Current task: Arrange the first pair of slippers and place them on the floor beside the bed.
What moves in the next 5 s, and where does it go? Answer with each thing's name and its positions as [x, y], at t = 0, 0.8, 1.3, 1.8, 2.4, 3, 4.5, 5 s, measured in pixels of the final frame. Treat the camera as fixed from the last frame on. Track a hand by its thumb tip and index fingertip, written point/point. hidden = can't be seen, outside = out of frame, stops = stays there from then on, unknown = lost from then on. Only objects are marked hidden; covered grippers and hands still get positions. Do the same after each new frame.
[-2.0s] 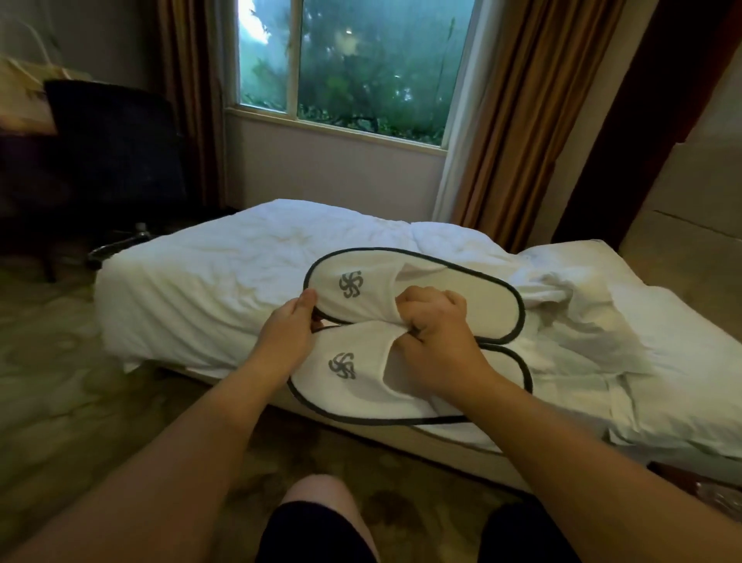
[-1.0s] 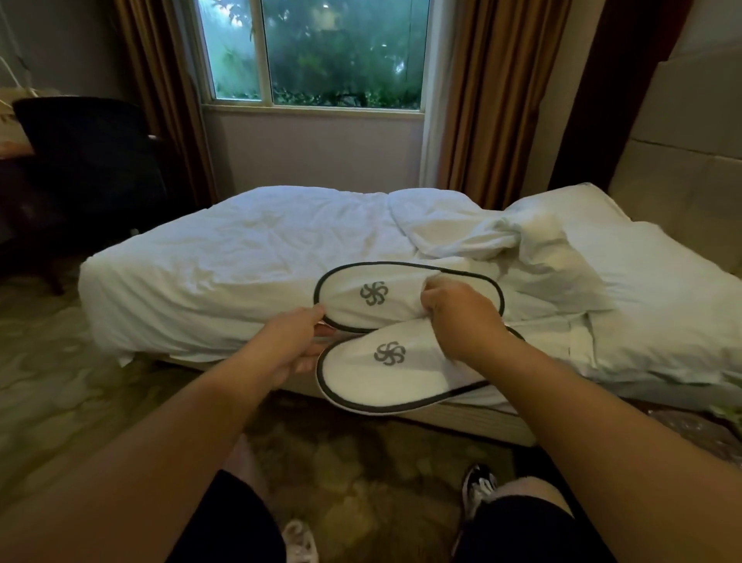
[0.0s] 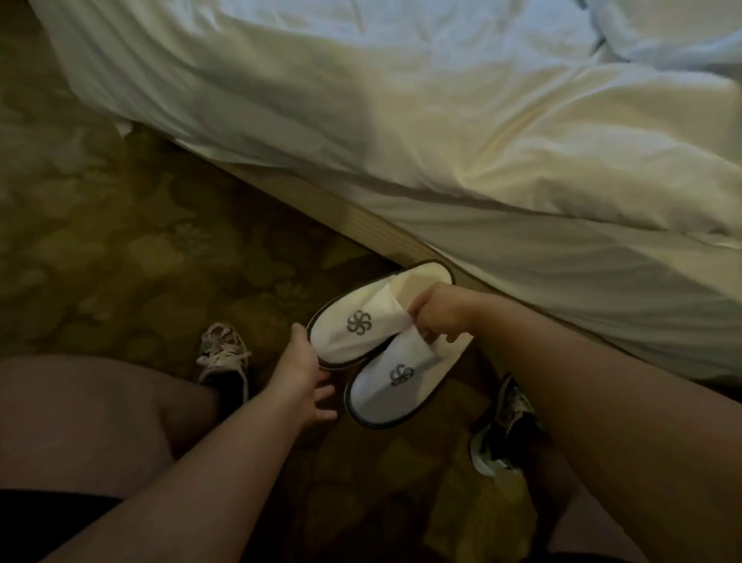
pair of white slippers with dark trim: [392, 342] [373, 319] [377, 331] [372, 328] stops
left hand: [304, 324]/[316, 351] [333, 337]/[344, 359] [337, 338]/[342, 362] [335, 340]/[347, 359] [325, 337]/[332, 347] [319, 327]/[341, 336] [343, 343]/[364, 367] [340, 342]/[357, 363]
right hand: [425, 330]/[410, 326] [379, 309]/[379, 312] [386, 322]/[386, 326] [380, 319]/[379, 324] [367, 268]/[380, 279] [356, 257]/[368, 269] [382, 277]/[398, 285] [379, 277]/[394, 287]

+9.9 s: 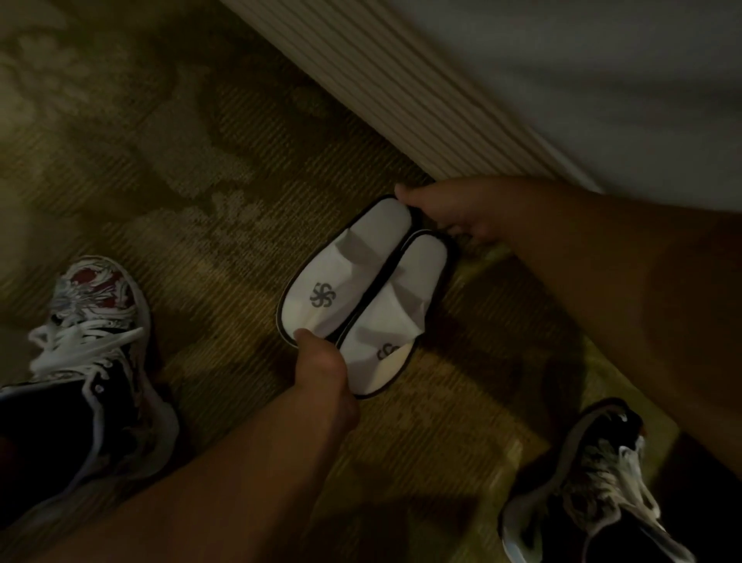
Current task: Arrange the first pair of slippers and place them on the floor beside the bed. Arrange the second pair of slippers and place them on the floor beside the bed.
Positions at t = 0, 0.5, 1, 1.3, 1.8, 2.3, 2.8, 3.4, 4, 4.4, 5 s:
pair of white slippers with dark trim: [366, 296] [371, 308] [418, 459] stops
right hand: [394, 190]/[413, 209] [405, 208]/[441, 218] unknown

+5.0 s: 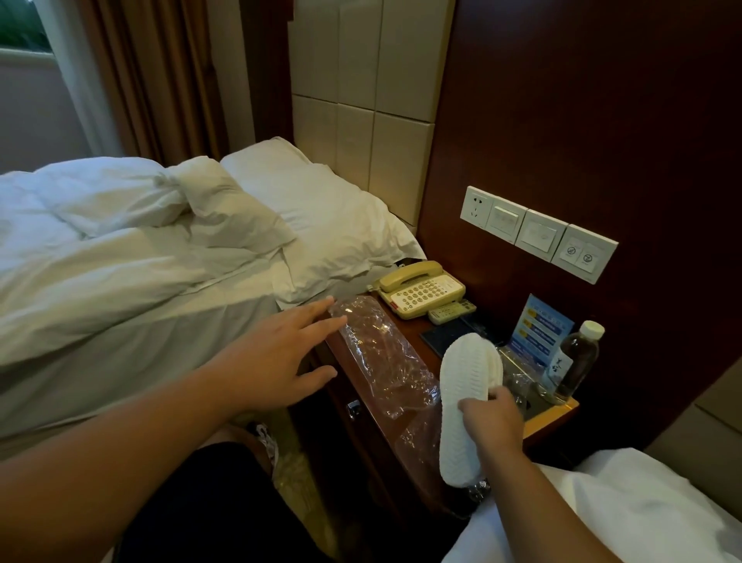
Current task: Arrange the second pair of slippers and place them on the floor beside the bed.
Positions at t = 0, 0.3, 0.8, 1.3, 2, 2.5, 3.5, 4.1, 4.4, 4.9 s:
all-white slipper with grey logo: [463, 406] [413, 303] [173, 217] [16, 235] outside outside outside outside outside outside
all-white slipper with grey logo: [493, 377] [448, 286] [247, 226] [213, 244] [134, 232] [121, 236] outside [22, 292] outside [55, 312]
left hand: [338, 370]/[350, 311] [355, 336]/[352, 298] [231, 265]/[203, 212] [98, 266]/[66, 213] [44, 261]/[22, 219] [16, 250]/[31, 241] outside outside outside outside
right hand: [463, 403]/[481, 394] [411, 316]/[430, 306] [223, 276]/[228, 232] [226, 259]/[248, 240] [49, 297]/[84, 280] [64, 277]/[55, 292] [7, 261]/[18, 260] [70, 249]/[87, 269] outside outside

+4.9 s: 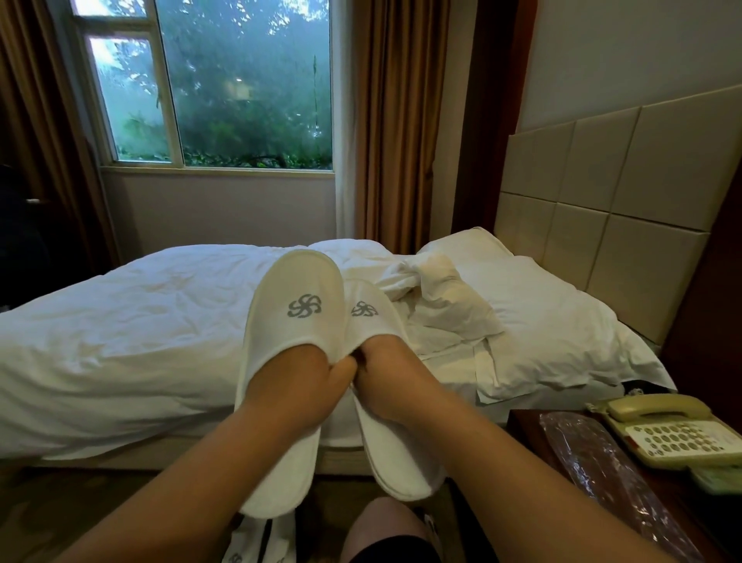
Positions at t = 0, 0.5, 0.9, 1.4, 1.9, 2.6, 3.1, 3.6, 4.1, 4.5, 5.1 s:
all-white slipper with grey logo: [290, 371] [308, 368] [302, 348] [307, 346] [304, 339] [287, 353] [354, 306] [339, 309] [336, 308] [305, 303] [141, 278]
all-white slipper with grey logo: [386, 383] [398, 367] [401, 353] [391, 338] [391, 333] [373, 349] [358, 400] [339, 409] [334, 409] [310, 415] [177, 378]
left hand: [347, 349]/[336, 335] [316, 359]/[329, 345] [320, 360]/[320, 358] [331, 352]/[338, 348] [319, 348]/[315, 362] [305, 368]/[313, 362] [231, 269]/[228, 261] [201, 300]/[245, 332] [197, 303]/[239, 345] [154, 309]/[209, 348] outside/[47, 338]
right hand: [347, 360]/[342, 327] [364, 373]/[378, 361] [373, 352]/[389, 353] [373, 339]/[377, 350] [333, 350]/[347, 345] [305, 369]/[326, 327] [345, 356]/[324, 335] [349, 349]/[309, 319] [329, 355]/[325, 356] [286, 360]/[293, 368] [132, 312]/[128, 319]

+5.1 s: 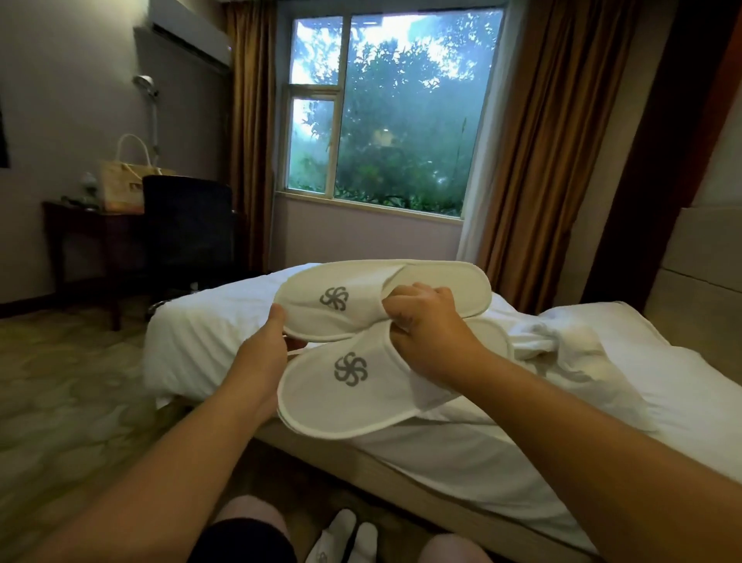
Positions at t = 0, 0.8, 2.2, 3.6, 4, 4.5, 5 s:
all-white slipper with grey logo: [380, 297] [339, 225] [371, 1] [187, 49] [176, 71] [168, 84] [198, 110]
all-white slipper with grey logo: [388, 377] [348, 265] [367, 43] [185, 76] [173, 93] [159, 103] [188, 125]
left hand: [278, 303]/[307, 324] [284, 242]/[298, 257] outside/[309, 14] [129, 40]/[138, 58] [125, 62]/[132, 76] [129, 79]/[135, 89] [169, 106]/[173, 115]
right hand: [379, 322]/[375, 325] [347, 232]/[340, 237] [378, 0]/outside [182, 45]/[177, 35] [171, 69]/[167, 60] [162, 85]/[155, 77] [194, 112]/[188, 105]

